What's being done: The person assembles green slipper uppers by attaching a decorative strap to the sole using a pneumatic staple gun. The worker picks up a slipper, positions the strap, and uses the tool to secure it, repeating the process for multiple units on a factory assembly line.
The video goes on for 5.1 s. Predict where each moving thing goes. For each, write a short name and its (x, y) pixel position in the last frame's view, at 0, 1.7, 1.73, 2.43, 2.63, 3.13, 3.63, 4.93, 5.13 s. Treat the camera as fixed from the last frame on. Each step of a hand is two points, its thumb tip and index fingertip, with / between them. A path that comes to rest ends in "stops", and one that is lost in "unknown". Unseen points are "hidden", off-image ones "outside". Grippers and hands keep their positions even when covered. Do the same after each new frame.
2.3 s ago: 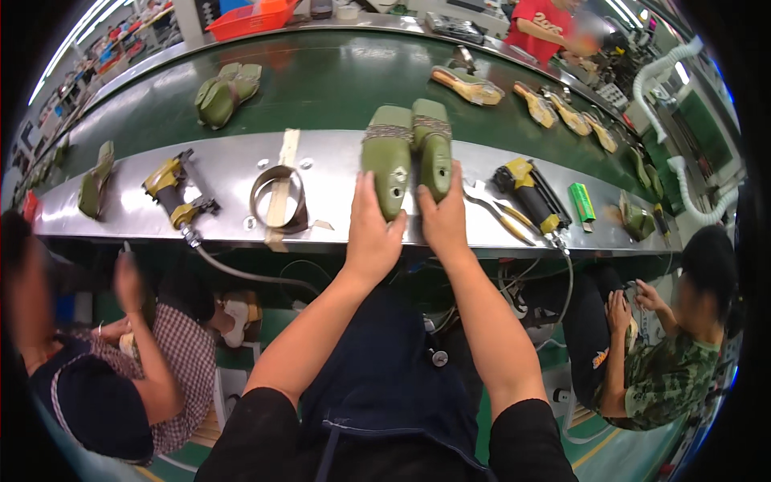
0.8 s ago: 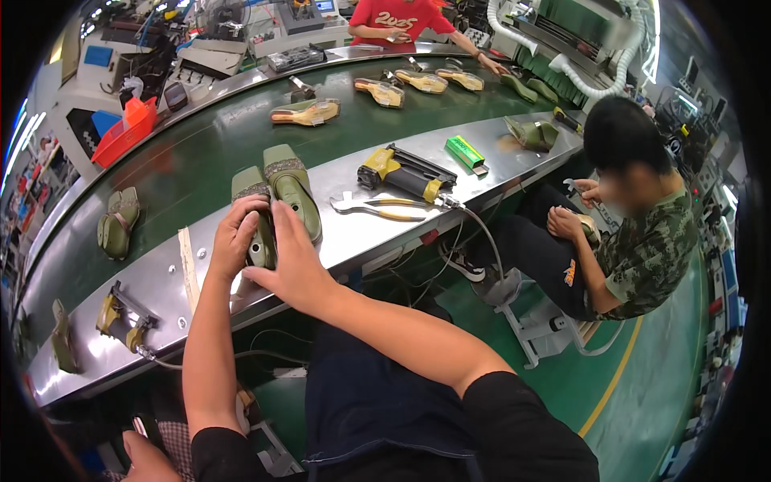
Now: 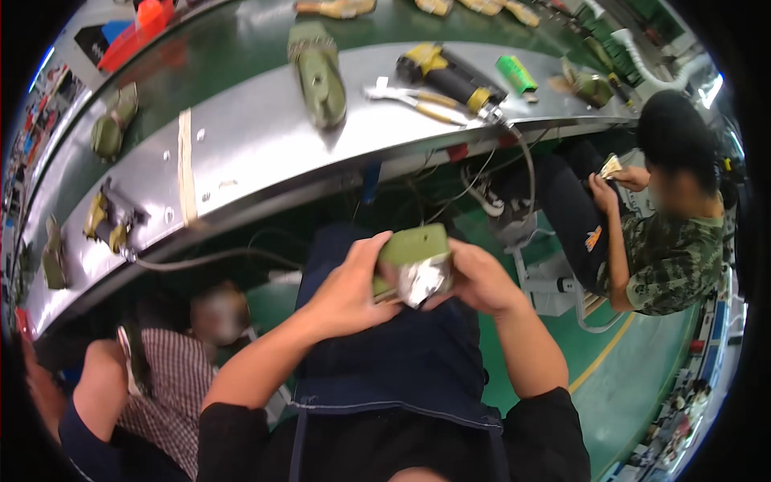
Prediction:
green shoe last with glitter-strap slipper: (413, 265) (417, 314) stops
left hand: (397, 304)/(389, 234) (414, 265)/(413, 252) (414, 266)/(413, 252) (411, 270)/(412, 256) (412, 263)/(413, 254) (416, 261)/(417, 251) (417, 260)/(417, 251) (425, 324)/(408, 314) (425, 324)/(405, 299)
right hand: (452, 257)/(417, 243) (427, 266)/(429, 251) (427, 265)/(428, 251) (428, 266)/(426, 255) (428, 266)/(426, 255) (429, 264)/(426, 255) (427, 260)/(427, 255) (416, 318)/(421, 324) (444, 204)/(450, 196)

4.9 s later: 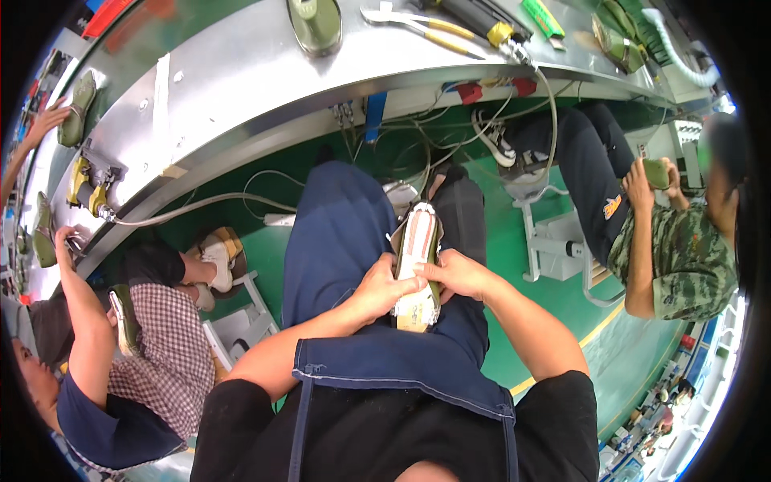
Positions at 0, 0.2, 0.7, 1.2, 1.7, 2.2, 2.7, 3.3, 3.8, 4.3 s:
yellow-handled lasting pliers: (424, 29) (424, 29) (432, 72) (446, 252) (443, 254) (442, 259) (439, 261) (435, 264) (423, 241) (411, 250)
left hand: (423, 279)/(405, 265) (423, 279)/(402, 249) (427, 284)/(401, 227) (425, 285)/(401, 226) (427, 286)/(401, 228) (427, 287)/(400, 230) (427, 288)/(401, 234) (416, 237)/(420, 261) (420, 246)/(415, 263) (423, 283)/(418, 268)
right hand: (413, 272)/(418, 278) (451, 145)/(459, 136) (430, 88)/(429, 60) (472, 266)/(459, 254) (469, 266)/(460, 254) (469, 273)/(461, 261) (466, 269)/(462, 261) (457, 278)/(454, 257) (445, 259)/(409, 221) (437, 278)/(406, 240)

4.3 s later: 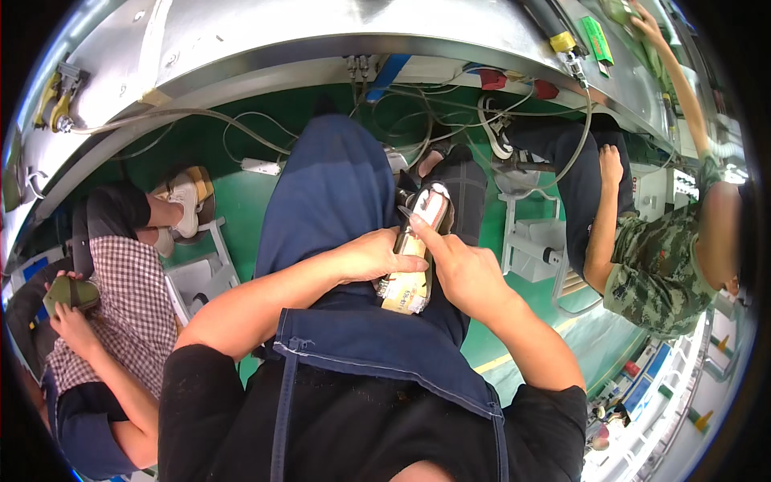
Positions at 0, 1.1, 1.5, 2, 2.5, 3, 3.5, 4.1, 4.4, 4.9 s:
green shoe last with glitter-strap slipper: (416, 251) (462, 227) (465, 206) (473, 206) (479, 207) (480, 208) (480, 209) (479, 208) (478, 206) (474, 194)
yellow-handled lasting pliers: (419, 229) (489, 255) (496, 222) (461, 255) (463, 250) (476, 254) (468, 255) (474, 260) (504, 264) (560, 3)
left hand: (424, 266)/(415, 247) (448, 225)/(455, 233) (423, 245)/(419, 185) (434, 237)/(442, 183) (433, 238)/(453, 192) (433, 238)/(456, 191) (430, 236)/(456, 192) (430, 237)/(462, 211) (432, 241)/(463, 214) (437, 237)/(463, 204)
right hand: (441, 263)/(419, 218) (485, 264)/(495, 252) (495, 231)/(502, 220) (458, 259)/(447, 247) (453, 254)/(452, 257) (468, 252)/(465, 262) (460, 251)/(454, 265) (468, 256)/(459, 254) (502, 269)/(496, 268) (559, 18)/(570, 8)

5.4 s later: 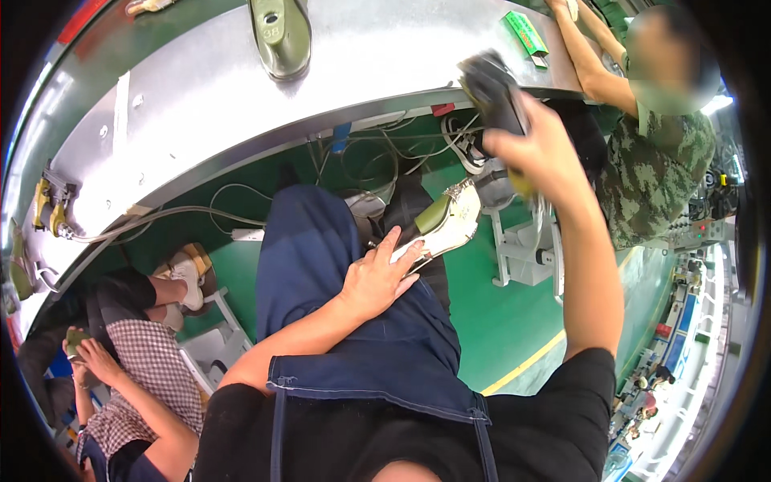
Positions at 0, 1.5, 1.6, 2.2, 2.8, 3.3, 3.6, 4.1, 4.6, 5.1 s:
green shoe last with glitter-strap slipper: (434, 229) (435, 226) (434, 226) (421, 282) (439, 306) (427, 313) (432, 324) (412, 326) (399, 316) (397, 312)
yellow-handled lasting pliers: hidden hidden hidden hidden (415, 39) (477, 89) (477, 89) hidden hidden hidden
yellow and black pneumatic staple gun: (500, 111) (482, 273) (487, 266) (464, 32) (489, 43) (489, 43) hidden hidden hidden hidden
dark elastic band loop: hidden hidden hidden hidden hidden hidden (429, 295) (404, 309) (392, 300) (391, 299)
left hand: (411, 278)/(420, 244) (409, 276)/(407, 234) (408, 276)/(406, 233) (414, 272)/(388, 245) (443, 307)/(414, 262) (444, 315)/(422, 298) (445, 336)/(444, 321) (412, 354)/(419, 346) (395, 341)/(401, 339) (397, 344)/(409, 334)
right hand: (491, 141)/(496, 117) (468, 312)/(474, 285) (475, 307)/(482, 279) (470, 57)/(491, 38) (420, 63)/(430, 41) (458, 311)/(442, 323) (459, 318)/(433, 332) (444, 332)/(433, 347) (438, 322)/(436, 330) (435, 321)/(436, 330)

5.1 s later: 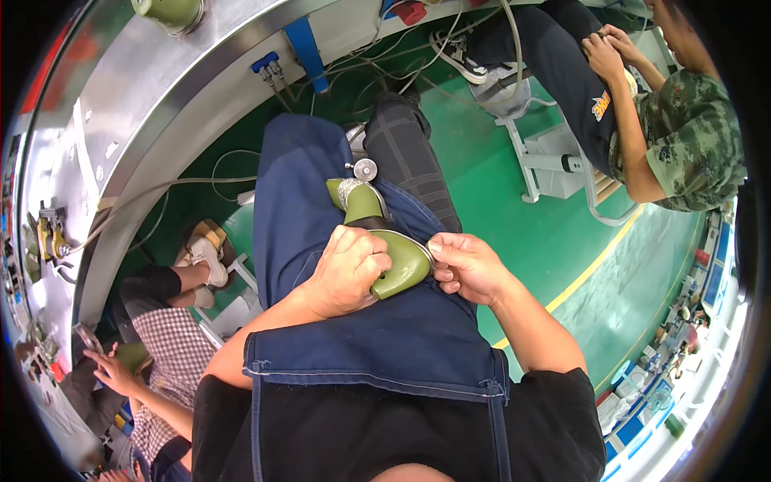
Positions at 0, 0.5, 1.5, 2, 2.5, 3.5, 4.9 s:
green shoe last with glitter-strap slipper: (378, 239) (377, 234) (374, 231) (372, 232) (373, 232) (368, 227) (367, 205)
left hand: (387, 276)/(391, 263) (406, 287)/(413, 257) (392, 279)/(411, 254) (397, 276)/(409, 251) (396, 277)/(408, 251) (392, 271)/(410, 232) (377, 235)/(376, 174)
right hand: (428, 243)/(432, 255) (434, 248)/(437, 257) (427, 241)/(433, 253) (427, 244)/(432, 255) (429, 251)/(432, 257) (413, 243)/(430, 255) (400, 167)/(408, 198)

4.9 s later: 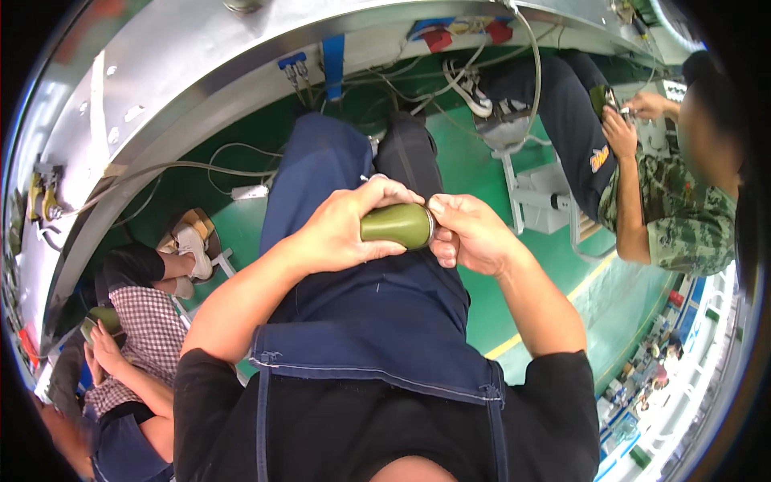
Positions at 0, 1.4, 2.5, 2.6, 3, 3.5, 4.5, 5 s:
green shoe last with glitter-strap slipper: (395, 225) (364, 231) (359, 230) (358, 237) (369, 265) (399, 250) (429, 248) (428, 246)
left hand: (401, 255)/(409, 197) (356, 192)/(373, 174) (384, 276)/(349, 161) (386, 280)/(361, 179) (399, 328)/(373, 214) (401, 320)/(353, 320) (424, 304)/(404, 283) (426, 300)/(404, 278)
right hand: (433, 194)/(434, 224) (362, 188)/(357, 183) (349, 282)/(357, 190) (350, 295)/(355, 193) (359, 310)/(370, 199) (383, 224)/(457, 151) (416, 313)/(440, 188) (424, 314)/(443, 182)

